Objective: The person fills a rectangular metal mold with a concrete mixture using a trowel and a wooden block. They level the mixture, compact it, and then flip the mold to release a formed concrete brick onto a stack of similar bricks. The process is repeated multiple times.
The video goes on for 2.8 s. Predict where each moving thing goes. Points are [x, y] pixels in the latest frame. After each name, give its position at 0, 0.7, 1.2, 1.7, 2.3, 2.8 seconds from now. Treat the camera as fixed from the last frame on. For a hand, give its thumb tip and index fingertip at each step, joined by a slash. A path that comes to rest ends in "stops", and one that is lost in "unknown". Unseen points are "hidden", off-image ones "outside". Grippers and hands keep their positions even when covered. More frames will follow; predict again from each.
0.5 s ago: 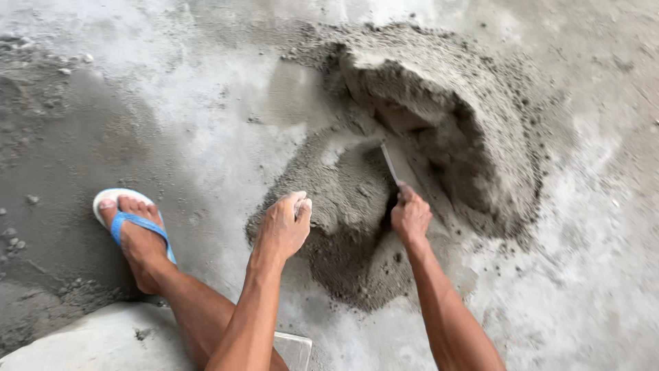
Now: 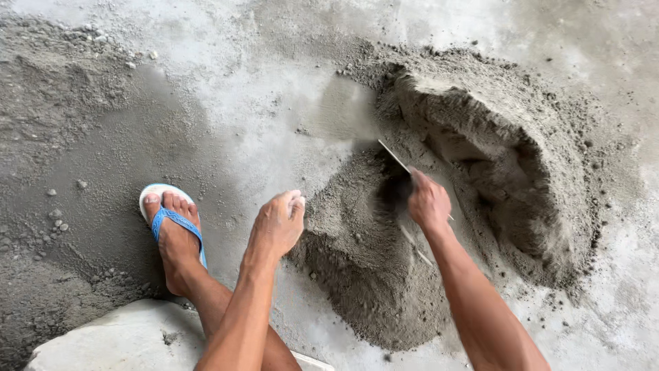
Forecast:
flat metal trowel: [402, 165] [314, 216] [305, 242] [340, 261] stops
left hand: [298, 208]/[300, 202] [244, 210]/[250, 206] [175, 301]/[188, 280] outside outside outside
right hand: [420, 198]/[410, 179] [323, 224]/[299, 227] [346, 264]/[313, 246] outside outside outside

